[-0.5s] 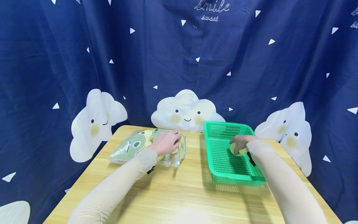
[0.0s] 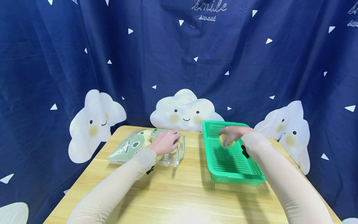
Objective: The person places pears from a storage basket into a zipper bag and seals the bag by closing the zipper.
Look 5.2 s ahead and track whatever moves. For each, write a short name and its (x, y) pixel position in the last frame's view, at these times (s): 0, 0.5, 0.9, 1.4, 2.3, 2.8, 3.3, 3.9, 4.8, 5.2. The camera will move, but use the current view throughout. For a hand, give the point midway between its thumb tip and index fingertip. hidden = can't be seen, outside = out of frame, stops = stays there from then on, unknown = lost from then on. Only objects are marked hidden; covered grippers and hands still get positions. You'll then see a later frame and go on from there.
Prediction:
yellow pear: (226, 140) (213, 133) (202, 131) (188, 136) (183, 150) (173, 152) (167, 154) (163, 155) stops
right hand: (221, 141) (208, 136) (196, 132) (183, 137) (176, 147) (172, 143) (172, 150) (174, 153) (179, 150) (178, 152)

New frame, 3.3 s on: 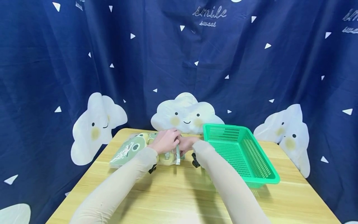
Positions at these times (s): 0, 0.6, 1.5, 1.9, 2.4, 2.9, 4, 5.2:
left hand: (177, 141) (176, 142) (177, 141) (177, 141) (179, 143) (181, 144) (172, 167) (175, 166)
right hand: (173, 153) (175, 155) (180, 153) (179, 154) (178, 162) (177, 166) (176, 166) (177, 155)

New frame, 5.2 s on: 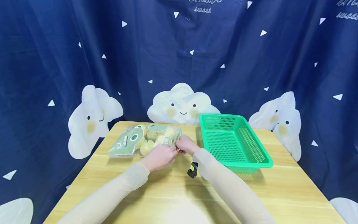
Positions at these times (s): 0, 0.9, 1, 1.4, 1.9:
left hand: (173, 157) (173, 162) (173, 163) (172, 166) unknown
right hand: (175, 146) (177, 137) (177, 137) (179, 134) unknown

